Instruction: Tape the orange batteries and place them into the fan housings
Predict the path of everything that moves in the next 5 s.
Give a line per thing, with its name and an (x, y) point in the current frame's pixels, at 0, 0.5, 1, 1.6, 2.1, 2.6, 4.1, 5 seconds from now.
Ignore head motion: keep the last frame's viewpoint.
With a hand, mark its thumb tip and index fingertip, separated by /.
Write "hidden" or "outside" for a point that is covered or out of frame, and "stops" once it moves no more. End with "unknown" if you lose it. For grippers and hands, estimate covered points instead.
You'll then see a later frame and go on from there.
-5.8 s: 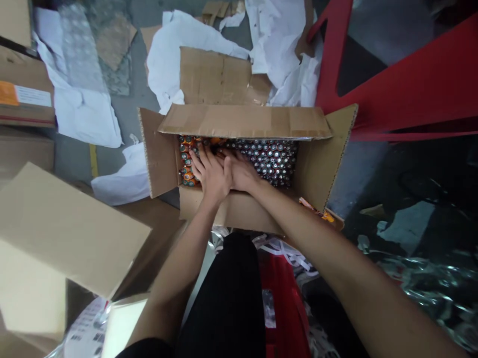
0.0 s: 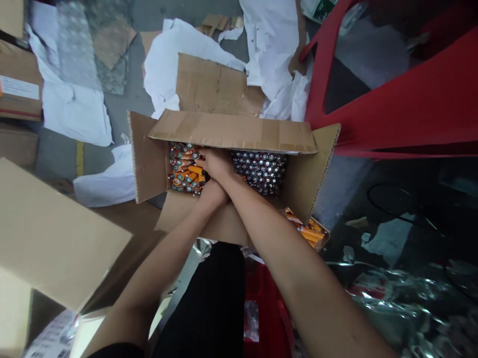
small cardboard tray of orange batteries: (308, 229) (308, 229) (308, 229) (308, 229) (300, 234) (313, 247) hidden hidden
handful of orange batteries: (196, 169) (202, 157) (322, 288) hidden hidden hidden hidden hidden
handful of orange batteries: hidden hidden (305, 280) (295, 228) hidden hidden hidden hidden
right hand: (197, 161)/(194, 156) (195, 169)/(196, 163) (321, 297)/(322, 289) (305, 259)/(310, 251) (314, 246)/(306, 242) (318, 264)/(304, 258) unknown

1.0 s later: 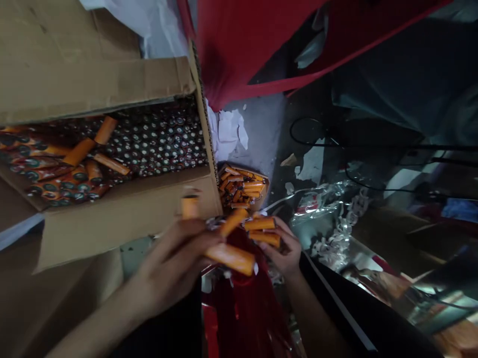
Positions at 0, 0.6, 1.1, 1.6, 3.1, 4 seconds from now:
small cardboard tray of orange batteries: (243, 187) (243, 187) (244, 193) (259, 199) outside outside
handful of orange batteries: (223, 242) (238, 190) hidden hidden hidden hidden
left hand: (204, 253)/(221, 232) (243, 196)/(232, 174) (232, 175)/(218, 166) (238, 199)/(236, 191) unknown
right hand: (261, 239)/(261, 232) (257, 211)/(260, 202) (263, 197)/(257, 196) (269, 209)/(259, 209) outside outside

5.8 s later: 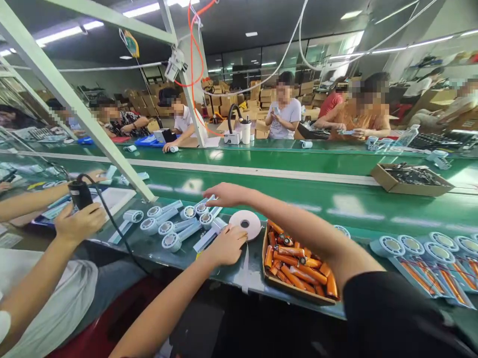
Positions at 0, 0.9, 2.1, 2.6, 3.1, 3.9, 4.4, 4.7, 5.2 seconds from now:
white foam tape roll: (245, 224) (221, 225) (258, 246) (281, 263) (298, 242) stops
light blue fan housing: (209, 229) (209, 229) (209, 229) (209, 229) (217, 229) (246, 208) (269, 203) (278, 198) (282, 197)
orange battery: hidden hidden (297, 240) (344, 247) (390, 272) (381, 279) (376, 241) (319, 189) (290, 194)
light blue fan housing: (205, 206) (211, 213) stops
left hand: (241, 251)/(248, 241) (232, 250)/(235, 234) (249, 263)/(264, 251) (288, 284)/(291, 259) (228, 230)/(222, 223) (253, 202)/(249, 202) (262, 210)/(268, 206) (273, 203)/(275, 203) (285, 195)/(283, 197)
right hand: (205, 208)/(202, 204) (260, 314)/(265, 315) (291, 249)/(290, 233) (339, 241)/(336, 236) (387, 276)/(398, 266) (382, 282)/(386, 272) (371, 244)/(380, 234) (315, 193)/(316, 188) (289, 201)/(285, 197)

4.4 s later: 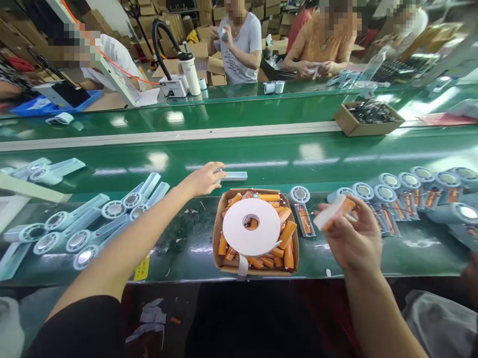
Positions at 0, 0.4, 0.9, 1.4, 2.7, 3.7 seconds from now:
light blue fan housing: (224, 176) (235, 167) (238, 166) (246, 168) hidden (193, 211)
orange battery: (335, 213) (277, 160) (251, 166) (254, 167) hidden (185, 202)
light blue fan housing: (302, 207) (302, 207) (302, 207) (302, 207) (302, 207) outside
orange battery: (305, 220) (305, 220) (305, 220) (305, 220) (305, 220) outside
left hand: (217, 186)/(224, 179) (231, 174)/(233, 173) (242, 162)/(240, 165) (244, 163)/(246, 166) unknown
right hand: (329, 213)/(338, 197) (270, 157)/(272, 149) (246, 168)/(242, 164) (242, 174)/(243, 174) (303, 216)/(304, 208) outside

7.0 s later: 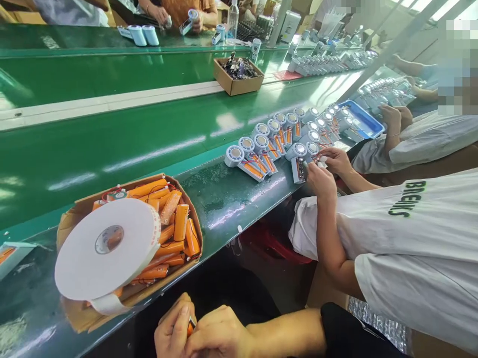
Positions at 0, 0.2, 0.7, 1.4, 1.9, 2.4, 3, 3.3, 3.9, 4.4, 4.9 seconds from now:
white foam tape roll: (108, 245) (108, 245) (108, 245) (108, 245) (108, 245) (108, 245) (108, 245) (108, 245) (108, 245) (117, 241) outside
light blue fan housing: hidden outside outside (173, 351) (167, 356) outside (239, 348) (236, 342) (246, 214) (219, 214) (219, 214)
orange battery: (191, 328) (194, 327) (187, 336) (175, 347) (193, 318) (222, 279) (227, 271) (236, 265) (325, 190) (258, 212) outside
right hand: (181, 356)/outside (198, 354)/outside outside (206, 321)/(207, 338) (215, 262)/(212, 270) (226, 288)/(222, 253) (234, 269)/(225, 251) (243, 266)/(237, 247) (327, 193)/(329, 188) (269, 214)/(260, 192) outside/(147, 336)

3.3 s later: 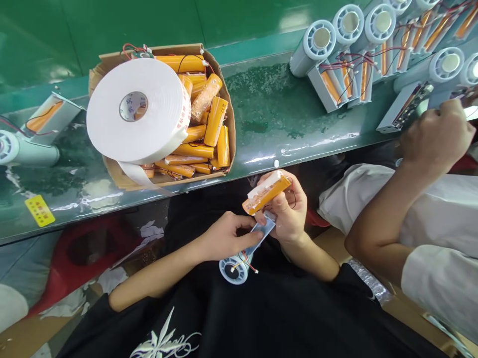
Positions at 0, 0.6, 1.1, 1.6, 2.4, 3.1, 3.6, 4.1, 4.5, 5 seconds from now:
white foam tape roll: (137, 109) (137, 109) (138, 117) outside (90, 120) (50, 126) (88, 138) (103, 130) (151, 143) (118, 108)
light blue fan housing: (245, 252) (301, 141) (261, 131) stops
orange battery: (267, 193) outside (333, 133) (156, 253) (146, 295) hidden (215, 153) (228, 110) (296, 93) (477, 32)
left hand: (267, 235)/(260, 245) (285, 169)/(302, 151) (113, 145)/(144, 116) (98, 177)/(1, 124) (126, 174)/(89, 139) (51, 176)/(69, 144) (77, 182)/(106, 160) (100, 180)/(136, 160) (189, 191)/(183, 157) (224, 144)/(220, 110)
right hand: (278, 195)/(272, 176) outside (363, 135)/(351, 103) (167, 281)/(163, 214) (179, 315)/(136, 267) unknown

